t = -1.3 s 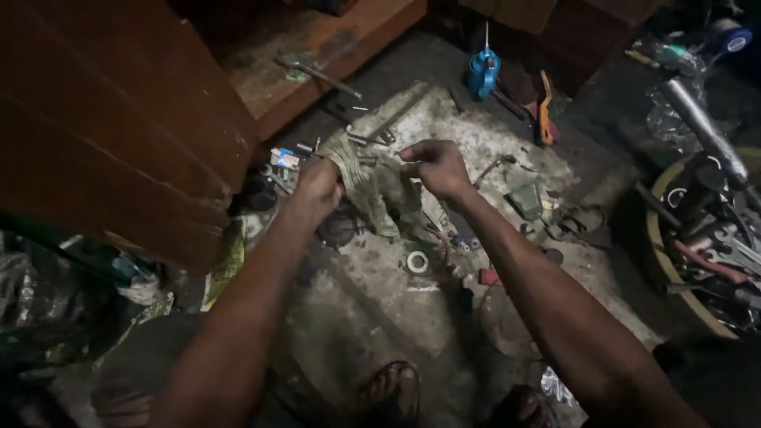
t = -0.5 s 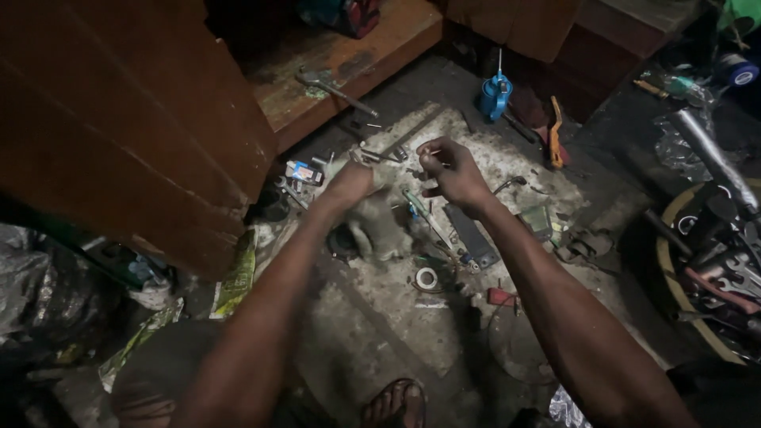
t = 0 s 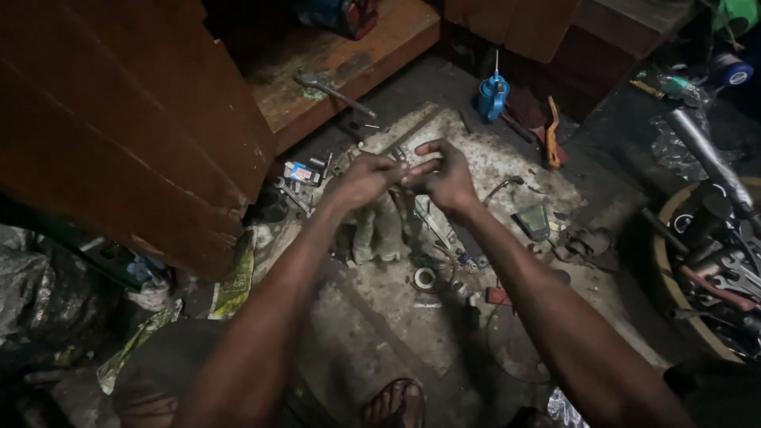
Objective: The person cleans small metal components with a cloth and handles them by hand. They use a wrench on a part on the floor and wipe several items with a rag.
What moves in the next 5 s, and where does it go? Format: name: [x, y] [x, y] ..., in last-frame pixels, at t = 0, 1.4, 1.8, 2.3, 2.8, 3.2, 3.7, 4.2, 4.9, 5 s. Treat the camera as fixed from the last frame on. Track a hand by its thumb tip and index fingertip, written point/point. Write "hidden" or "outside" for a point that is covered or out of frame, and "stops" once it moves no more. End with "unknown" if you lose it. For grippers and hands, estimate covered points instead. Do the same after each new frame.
pale green cloth: [380, 226] [409, 224] [411, 228] [413, 228] [413, 229] [412, 229] [411, 232] [404, 236] [409, 230] [410, 230]
small metal bit: [404, 170] [391, 166] [398, 169] [399, 172] [401, 176] [397, 172] [398, 176] [396, 184] [374, 156] [376, 159]
left hand: [403, 171]/[406, 175] [389, 168]/[396, 166] [390, 182]/[399, 168] [398, 183]/[401, 178] [394, 181]/[403, 187] [399, 182]/[405, 181] [389, 177]/[386, 183] [386, 183]/[394, 175] [370, 150]/[376, 147] [373, 145]/[384, 157]
right hand: [410, 181]/[417, 152] [420, 161]/[415, 153] [409, 172]/[408, 165] [407, 173]/[407, 168] [406, 178]/[409, 170] [404, 174]/[408, 175] [405, 176]/[408, 173] [410, 183]/[408, 189] [423, 169]/[415, 154] [417, 164]/[411, 149]

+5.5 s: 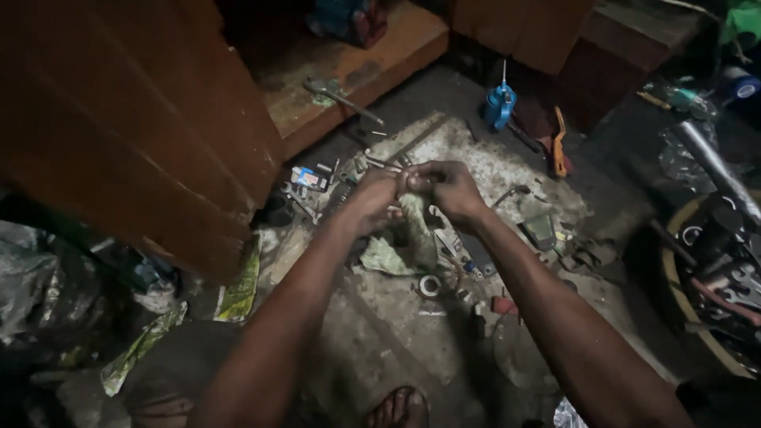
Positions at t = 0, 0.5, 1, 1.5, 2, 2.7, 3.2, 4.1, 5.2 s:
pale green cloth: [409, 238] [395, 211] [378, 216] [343, 248] [294, 207] [288, 188] [287, 189] [398, 176] [460, 180]
small green-handled screwdriver: hidden [438, 270] [438, 270] hidden hidden hidden hidden [490, 167] [518, 207]
copper wire ring: hidden [439, 282] [439, 282] [439, 282] hidden hidden hidden [471, 199] hidden
left hand: [415, 180]/[414, 189] [372, 162]/[390, 151] [362, 147]/[369, 155] [317, 242]/[317, 247] [287, 208]/[294, 211] [277, 169]/[290, 165] [278, 170]/[289, 167] [392, 194]/[401, 179] [481, 161]/[483, 159]
right hand: [413, 183]/[407, 174] [645, 167]/[639, 167] [735, 198]/outside [424, 247]/[430, 238] [406, 258]/[407, 254] [383, 230]/[390, 215] [383, 260]/[381, 239] [543, 112]/[524, 127] [532, 126]/[506, 149]

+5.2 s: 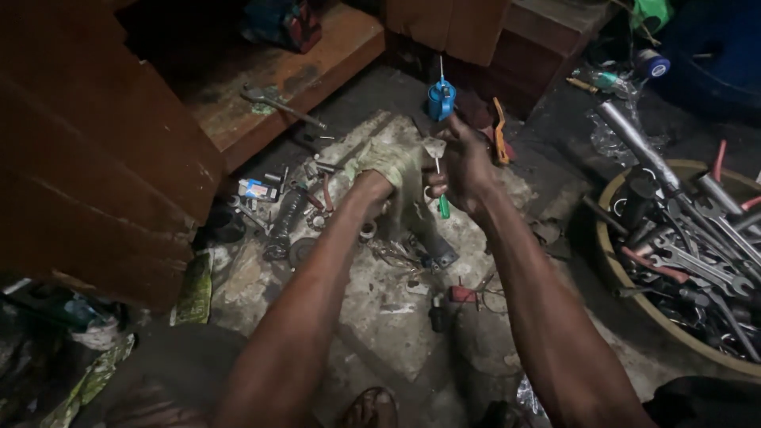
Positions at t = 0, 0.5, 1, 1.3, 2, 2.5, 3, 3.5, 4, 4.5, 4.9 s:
pale green cloth: [398, 176] [395, 183] [376, 162] [377, 178] [369, 184] [369, 180] [370, 181] [350, 188] [336, 182] [274, 193] [261, 207]
small green-handled screwdriver: [441, 194] [434, 210] hidden hidden hidden hidden [489, 195] [683, 223] hidden hidden hidden
long silver socket: hidden hidden [405, 156] [399, 159] [387, 164] [395, 163] [472, 135] hidden hidden hidden hidden
left hand: [415, 155]/[418, 153] [417, 169]/[408, 167] [383, 152]/[389, 154] [373, 140]/[384, 144] [370, 145]/[382, 147] [373, 148]/[379, 149] [363, 145]/[370, 148] [339, 139]/[346, 146] [311, 131]/[325, 134] [234, 153]/[260, 151] [217, 174]/[243, 170]
right hand: [450, 117]/[432, 141] [430, 131]/[412, 149] [406, 183]/[409, 139] [405, 184]/[416, 146] [396, 175]/[394, 151] [389, 175]/[387, 157] [491, 142]/[488, 137] [740, 211]/[730, 212] [704, 176]/[713, 177] [383, 204]/[387, 194] [364, 222]/[369, 210]

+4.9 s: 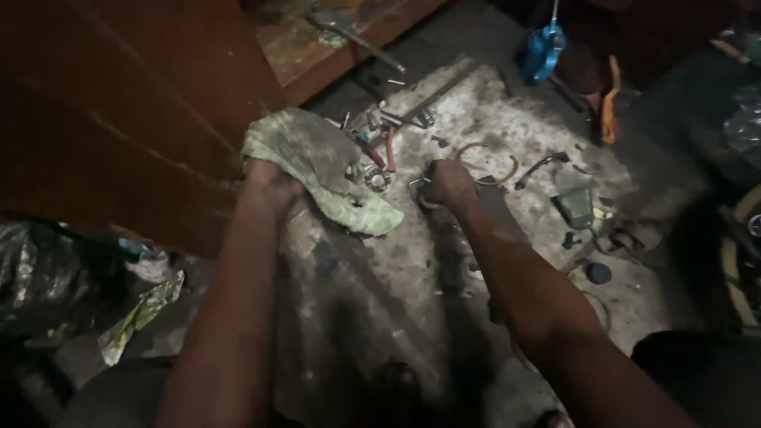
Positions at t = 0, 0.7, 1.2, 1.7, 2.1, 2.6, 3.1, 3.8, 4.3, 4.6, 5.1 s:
pale green cloth: [319, 164] [319, 164] [317, 165] [320, 167] [317, 168] [325, 164] [332, 160] [324, 162] [315, 161] [300, 156] [305, 163]
white tape roll: [424, 205] [409, 196] [429, 149] [436, 139] stops
short silver socket: hidden [412, 181] [421, 182] [467, 117] [504, 64] stops
dirty brown rag scrap: hidden hidden hidden hidden hidden [472, 179] [466, 81] stops
left hand: [276, 119]/[304, 119] [287, 122]/[308, 122] [288, 124]/[308, 126] [289, 125]/[308, 127] [293, 121]/[311, 124] [297, 119]/[316, 121] [303, 114]/[331, 118] [292, 115]/[322, 121] [282, 119]/[311, 120] [256, 127]/[285, 124] [270, 127]/[296, 124]
right hand: [424, 192]/[431, 178] [416, 209]/[424, 193] [428, 186]/[435, 180] [420, 185]/[427, 178] [435, 204]/[436, 184] [499, 150]/[501, 146] [455, 228]/[462, 221] [439, 202]/[452, 203] [420, 180]/[416, 190] [408, 195]/[418, 193] [384, 158]/[392, 151]

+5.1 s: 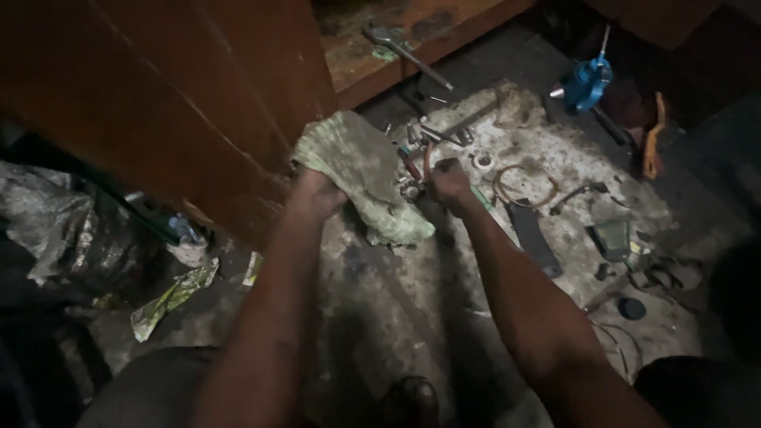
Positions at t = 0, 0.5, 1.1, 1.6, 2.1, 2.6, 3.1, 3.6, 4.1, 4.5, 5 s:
pale green cloth: [359, 169] [351, 168] [377, 169] [491, 182] [529, 205] [536, 211] [510, 206] [523, 215] [497, 218] [509, 206] [509, 211]
left hand: [332, 131]/[356, 131] [321, 134]/[345, 132] [352, 125]/[378, 125] [489, 142]/[519, 143] [514, 157]/[546, 155] [522, 165]/[534, 168] [499, 164]/[512, 166] [504, 170]/[505, 181] [480, 162]/[488, 165] [487, 159]/[508, 162] [482, 141]/[502, 147]
right hand: [430, 174]/[438, 168] [402, 185]/[406, 177] [459, 181]/[457, 191] [536, 179]/[520, 172] [584, 124]/[569, 128] [580, 184]/[569, 184] [525, 206]/[541, 178] [558, 180]/[573, 188] [501, 207]/[524, 184] [529, 185]/[542, 179] [536, 188]/[533, 183]

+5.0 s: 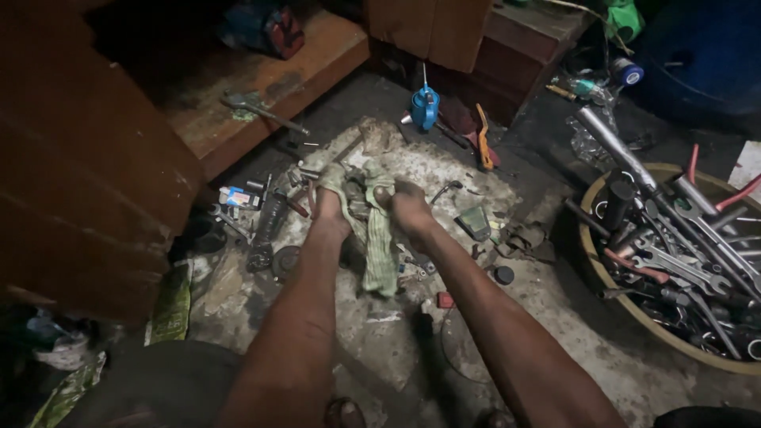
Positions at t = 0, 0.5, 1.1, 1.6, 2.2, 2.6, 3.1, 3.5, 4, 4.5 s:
pale green cloth: [372, 216] [365, 217] [383, 208] [376, 202] [386, 200] [374, 195] [370, 195] [379, 198] [369, 202] [359, 207]
left hand: [336, 166]/[354, 167] [330, 166]/[353, 168] [375, 184]/[380, 183] [363, 173]/[364, 172] [364, 169]/[358, 172] [356, 172]/[353, 176] [354, 173]/[354, 173] [350, 169]/[353, 168] [340, 164]/[345, 165] [332, 166]/[352, 166]
right hand: [379, 191]/[380, 188] [371, 190]/[375, 194] [395, 190]/[403, 197] [384, 194]/[390, 186] [399, 176]/[414, 172] [398, 185]/[415, 174] [392, 197]/[391, 171] [399, 180]/[407, 171] [417, 184]/[419, 174] [388, 205]/[388, 199]

